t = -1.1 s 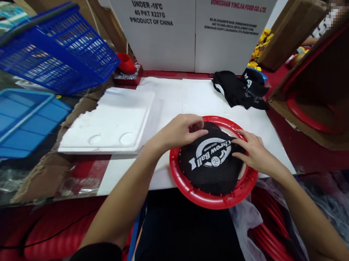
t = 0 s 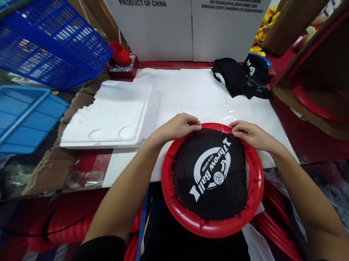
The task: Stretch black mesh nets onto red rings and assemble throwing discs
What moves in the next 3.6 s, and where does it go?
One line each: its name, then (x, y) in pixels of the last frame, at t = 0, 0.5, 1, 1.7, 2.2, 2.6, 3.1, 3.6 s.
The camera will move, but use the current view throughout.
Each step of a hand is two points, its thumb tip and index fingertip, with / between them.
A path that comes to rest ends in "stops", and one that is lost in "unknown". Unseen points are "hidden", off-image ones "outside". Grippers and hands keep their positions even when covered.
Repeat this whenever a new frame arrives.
red ring with black mesh net: (212, 178) (213, 181) (212, 182) (214, 183) (214, 184) (227, 165) (225, 179) (230, 187)
left hand: (202, 128)/(201, 133) (200, 130)/(199, 133) (211, 139)/(214, 137) (209, 132)/(210, 132) (212, 134)/(212, 133) (197, 141)/(185, 146) (213, 144)/(216, 139) (216, 141)/(213, 141)
right hand: (233, 133)/(233, 138) (224, 144)/(215, 139) (222, 144)/(225, 141) (223, 131)/(222, 136) (218, 130)/(216, 133) (232, 134)/(229, 124) (235, 148)/(235, 145) (243, 139)/(245, 142)

